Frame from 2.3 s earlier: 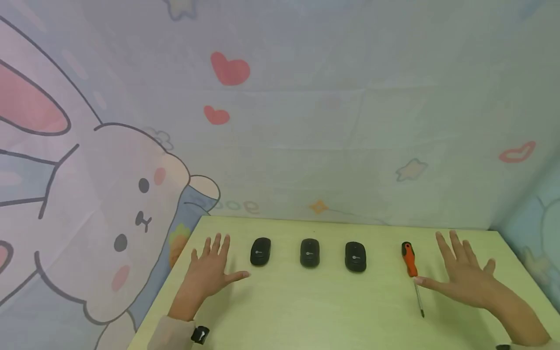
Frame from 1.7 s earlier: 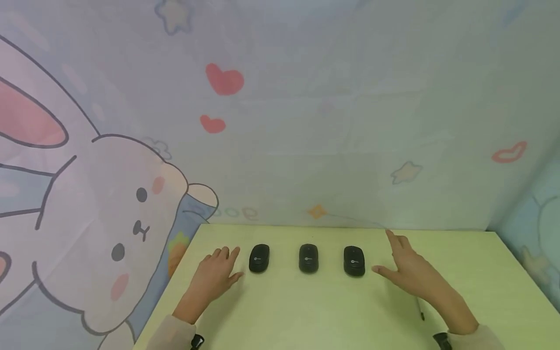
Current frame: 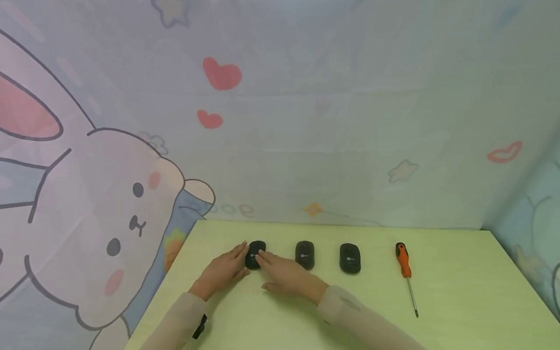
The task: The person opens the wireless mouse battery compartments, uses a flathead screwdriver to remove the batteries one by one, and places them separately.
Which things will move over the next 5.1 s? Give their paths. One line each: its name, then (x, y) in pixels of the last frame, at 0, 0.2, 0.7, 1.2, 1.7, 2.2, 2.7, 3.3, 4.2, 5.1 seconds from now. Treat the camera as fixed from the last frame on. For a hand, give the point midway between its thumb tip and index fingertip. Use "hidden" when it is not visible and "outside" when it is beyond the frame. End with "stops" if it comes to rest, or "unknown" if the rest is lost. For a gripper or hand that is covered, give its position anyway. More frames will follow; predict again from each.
black wireless mouse: (255, 255) (255, 255) (256, 255) (255, 255) (255, 256) (257, 254) (272, 258) (301, 279) (322, 302) (326, 310)
black battery cover: hidden hidden hidden hidden hidden hidden hidden (303, 265) (326, 284) (330, 290)
left hand: (249, 255) (250, 255) (254, 254) (253, 254) (252, 253) (255, 248) (267, 244) (296, 264) (316, 287) (320, 294)
right hand: (260, 265) (256, 262) (257, 258) (256, 255) (258, 253) (260, 250) (271, 250) (303, 261) (325, 279) (324, 289)

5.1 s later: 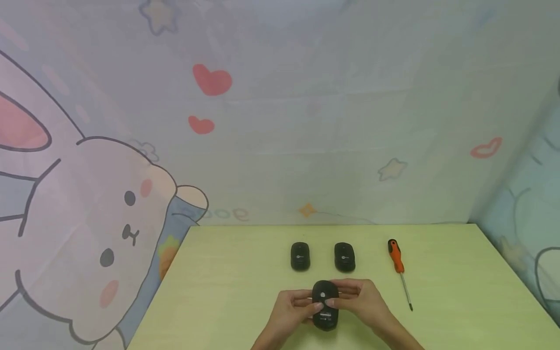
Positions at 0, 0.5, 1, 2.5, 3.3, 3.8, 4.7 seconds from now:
black battery cover: (328, 286) (330, 285) (329, 288) (365, 264) (403, 246) (411, 245) (413, 248)
left hand: (318, 290) (319, 289) (318, 293) (317, 296) (312, 297) (312, 298) (313, 302)
right hand: (322, 285) (323, 283) (323, 279) (361, 255) (396, 239) (402, 238) (403, 240)

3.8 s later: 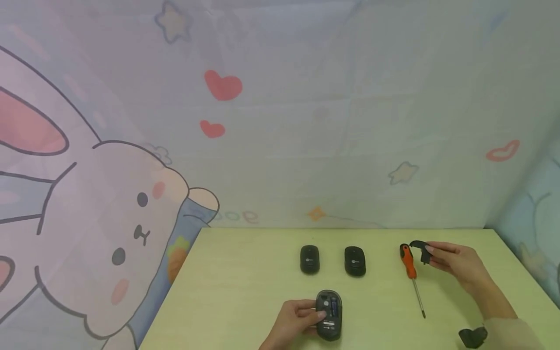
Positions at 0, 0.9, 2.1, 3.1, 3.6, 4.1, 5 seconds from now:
right hand: (414, 242) (415, 244) (418, 244) (408, 244) (398, 246) (391, 252) (395, 250)

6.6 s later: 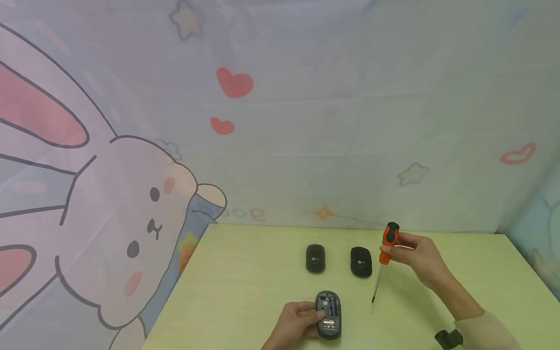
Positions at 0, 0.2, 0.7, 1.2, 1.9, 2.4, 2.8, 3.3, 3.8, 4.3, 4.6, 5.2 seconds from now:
black wireless mouse: (329, 315) (328, 314) (329, 316) (330, 313) (333, 310) (334, 313) (334, 313) (332, 315) (336, 322) (340, 327) (344, 330) (348, 335)
orange-handled screwdriver: (383, 263) (379, 260) (369, 263) (364, 267) (357, 271) (350, 276) (348, 279) (343, 288) (348, 283) (361, 272) (366, 271) (364, 276)
left hand: (320, 303) (320, 302) (321, 304) (322, 301) (325, 298) (327, 298) (327, 299) (327, 299) (330, 305) (335, 309) (338, 312) (341, 315)
right hand: (375, 238) (373, 236) (368, 234) (362, 239) (355, 250) (349, 258) (346, 264) (337, 277) (342, 263) (356, 242) (359, 239) (356, 244)

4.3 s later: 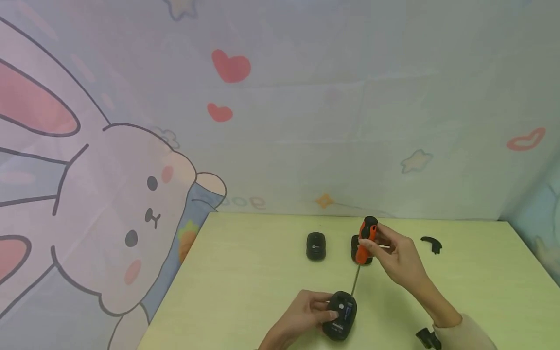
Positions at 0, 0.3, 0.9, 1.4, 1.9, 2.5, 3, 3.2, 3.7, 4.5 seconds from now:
orange-handled screwdriver: (361, 262) (366, 261) (364, 266) (375, 257) (385, 260) (399, 265) (403, 265) (403, 267) stops
right hand: (356, 232) (360, 229) (356, 234) (369, 226) (384, 229) (395, 234) (396, 235) (393, 238) (390, 241) (389, 243)

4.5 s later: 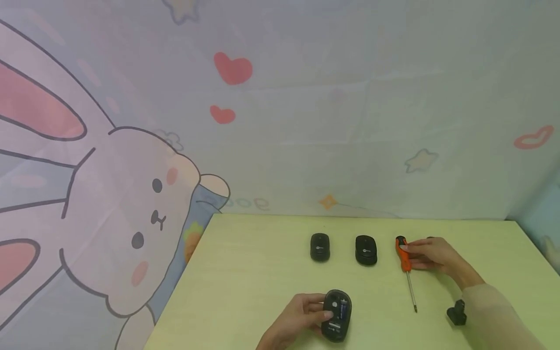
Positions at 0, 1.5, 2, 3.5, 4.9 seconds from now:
black wireless mouse: (336, 315) (338, 312) (337, 308) (334, 303) (334, 303)
left hand: (329, 298) (330, 296) (330, 292) (328, 286) (328, 286)
right hand: (393, 244) (394, 242) (372, 247) (331, 289) (334, 288)

